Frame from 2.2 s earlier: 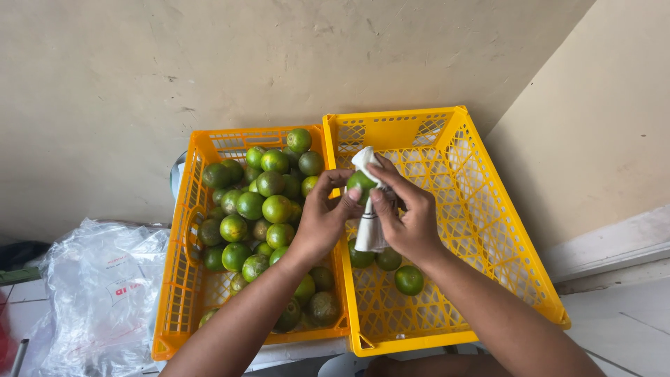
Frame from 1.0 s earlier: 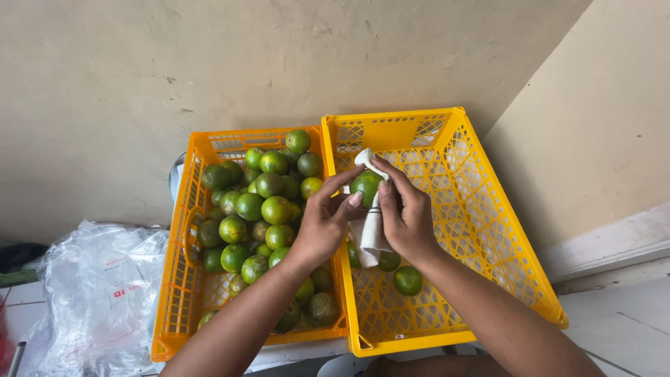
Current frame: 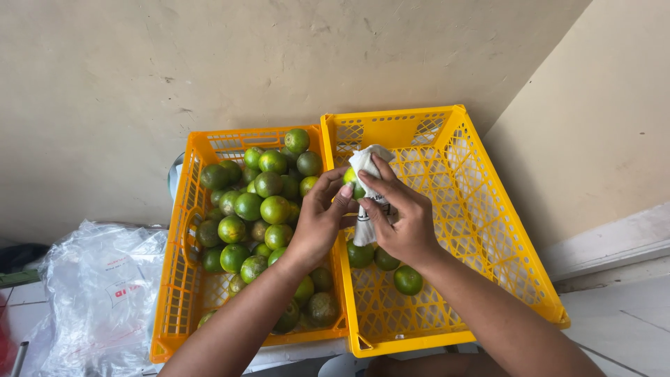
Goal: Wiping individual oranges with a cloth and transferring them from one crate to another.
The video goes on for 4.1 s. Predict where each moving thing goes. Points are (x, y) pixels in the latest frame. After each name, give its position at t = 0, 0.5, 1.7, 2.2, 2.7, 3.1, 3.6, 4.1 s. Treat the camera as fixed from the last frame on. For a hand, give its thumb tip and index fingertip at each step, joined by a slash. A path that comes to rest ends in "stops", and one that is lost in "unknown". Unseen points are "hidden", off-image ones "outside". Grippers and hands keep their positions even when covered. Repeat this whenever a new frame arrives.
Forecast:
white cloth with black print: (368, 194) (367, 200) (368, 197) (366, 210) (369, 218) (369, 215) (368, 214) (365, 204)
left hand: (344, 189)/(349, 170) (349, 188)/(353, 170) (343, 189)/(346, 166) (356, 195)/(355, 165) (361, 195)/(359, 166) (361, 197)/(357, 163) (361, 199)/(359, 164) (350, 189)/(343, 160)
right hand: (364, 200)/(359, 171) (369, 195)/(361, 169) (368, 195)/(356, 162) (372, 188)/(367, 158) (380, 185)/(369, 159) (379, 188)/(369, 160) (380, 186)/(371, 162) (369, 192)/(365, 165)

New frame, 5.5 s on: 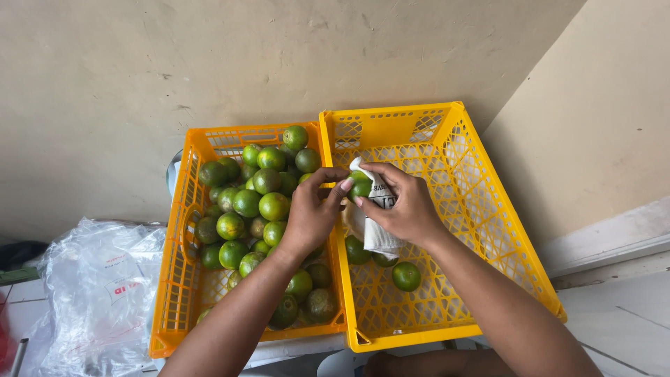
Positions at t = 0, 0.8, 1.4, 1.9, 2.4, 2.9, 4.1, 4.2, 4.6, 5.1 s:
white cloth with black print: (378, 212) (407, 238) (396, 244) (403, 258) (392, 253) (374, 192) (367, 216) (365, 215) (364, 197) (364, 200)
green orange: (360, 186) (393, 283) stops
green orange with a scuffed patch: (286, 182) (286, 182) hidden hidden hidden (353, 186) (352, 175) stops
green orange: (357, 249) (357, 249) (357, 249) (363, 285) (364, 292) stops
dark green orange: (385, 254) (385, 254) (385, 254) (391, 313) stops
bright green orange: (406, 275) (406, 275) (406, 275) (421, 300) (421, 306) stops
left hand: (348, 182)/(347, 176) (316, 226)/(315, 217) (320, 203)/(304, 184) (325, 195)/(304, 176) (325, 191)/(303, 170) (349, 185)/(356, 170) (350, 186)/(345, 154) (351, 187)/(346, 158) (337, 181)/(343, 162) (344, 184)/(348, 160)
right hand: (360, 203)/(358, 167) (386, 211)/(375, 199) (372, 226)/(357, 214) (378, 251)/(365, 250) (385, 245)/(366, 236) (389, 170)/(391, 161) (376, 183)/(368, 154) (374, 187)/(366, 156) (363, 196)/(355, 168) (367, 192)/(362, 160)

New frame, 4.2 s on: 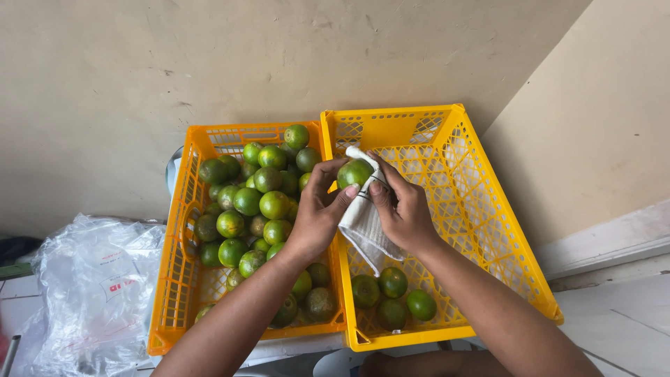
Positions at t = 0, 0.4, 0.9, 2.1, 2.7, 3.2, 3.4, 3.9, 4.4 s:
white cloth with black print: (366, 215) (366, 197) (367, 199) (368, 202) (374, 211) (377, 213) (365, 200) (370, 200) (375, 212)
green orange with a scuffed patch: (355, 175) (352, 177) (357, 177) (355, 180) (363, 186) (367, 187) (353, 182) (362, 178) (367, 182)
left hand: (353, 186)/(348, 157) (339, 180)/(344, 162) (346, 183)/(350, 160) (348, 180)/(353, 167) (364, 195)/(366, 167) (368, 198)/(369, 169) (335, 179)/(347, 169) (357, 190)/(357, 165) (360, 192)/(360, 168)
right hand: (377, 186)/(368, 155) (366, 195)/(358, 167) (370, 192)/(365, 160) (366, 193)/(364, 164) (381, 183)/(368, 160) (393, 181)/(377, 162) (361, 195)/(362, 165) (374, 190)/(372, 162) (382, 187)/(376, 159)

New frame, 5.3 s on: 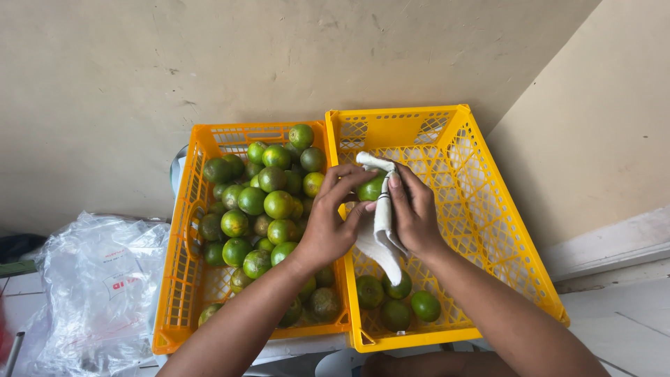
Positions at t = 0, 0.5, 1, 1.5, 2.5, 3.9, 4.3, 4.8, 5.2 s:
white cloth with black print: (380, 218) (370, 211) (367, 200) (367, 203) (376, 208) (370, 201) (371, 193) (370, 198) (372, 201)
green orange with a scuffed patch: (371, 186) (357, 180) (356, 184) (360, 187) (366, 183) (363, 178) (358, 170) stops
left hand: (372, 202)/(376, 171) (346, 183)/(334, 151) (341, 180)/(353, 169) (347, 181)/(352, 171) (365, 193)/(369, 166) (356, 187)/(358, 163) (344, 178)/(350, 159) (347, 178)/(350, 160) (349, 181)/(350, 165)
right hand: (395, 181)/(378, 165) (369, 192)/(369, 161) (364, 196)/(363, 168) (370, 197)/(365, 172) (378, 185)/(372, 161) (374, 183)/(370, 153) (370, 187)/(368, 157) (374, 179)/(365, 157) (376, 184)/(369, 161)

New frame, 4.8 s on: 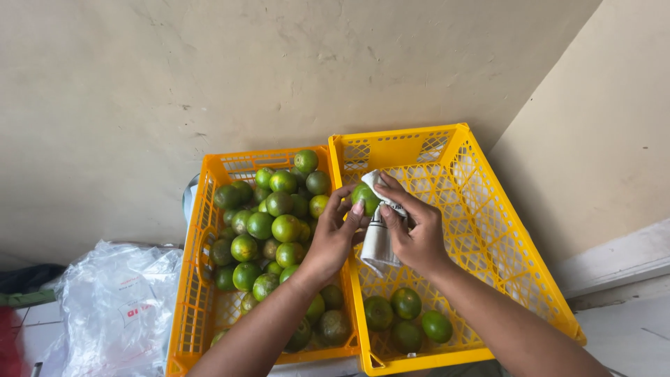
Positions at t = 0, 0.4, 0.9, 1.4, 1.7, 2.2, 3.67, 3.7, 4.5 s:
white cloth with black print: (381, 225) (383, 229) (388, 230) (386, 227) (392, 243) (405, 234) (381, 223) (380, 221) (388, 228)
green orange with a scuffed patch: (365, 198) (368, 202) (369, 203) (365, 198) (369, 202) (369, 204) (365, 203) (365, 204) (377, 209)
left hand: (357, 205)/(360, 187) (360, 208)/(360, 192) (365, 212)/(360, 184) (361, 206)/(354, 178) (367, 209)/(358, 182) (368, 212)/(357, 188) (357, 208)/(361, 188) (354, 207)/(359, 190) (374, 218)/(375, 196)
right hand: (384, 206)/(374, 186) (386, 211)/(378, 189) (388, 210)/(383, 186) (385, 218)/(384, 186) (391, 218)/(389, 189) (402, 215)/(403, 204) (386, 213)/(372, 180) (380, 216)/(370, 182) (390, 212)/(381, 186)

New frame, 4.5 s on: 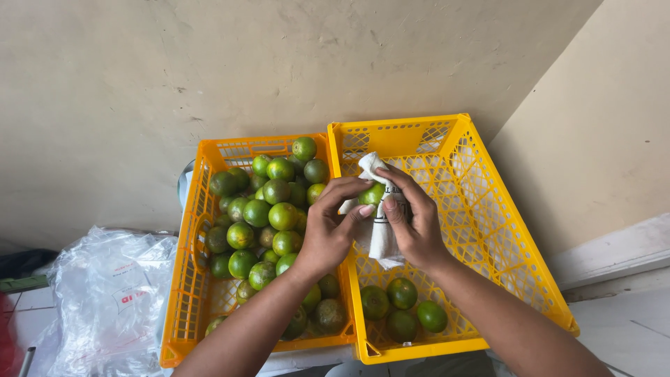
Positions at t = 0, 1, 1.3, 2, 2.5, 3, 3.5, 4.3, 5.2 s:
left hand: (369, 205)/(370, 182) (366, 205)/(365, 176) (345, 190)/(351, 178) (364, 204)/(362, 179) (362, 196)/(364, 172) (366, 203)/(367, 173) (369, 207)/(372, 182) (367, 207)/(365, 175) (368, 208)/(371, 184)
right hand: (386, 199)/(376, 171) (382, 201)/(376, 170) (365, 211)/(359, 185) (379, 201)/(373, 172) (390, 195)/(380, 179) (387, 199)/(377, 171) (393, 195)/(375, 173) (375, 203)/(377, 172) (389, 196)/(372, 172)

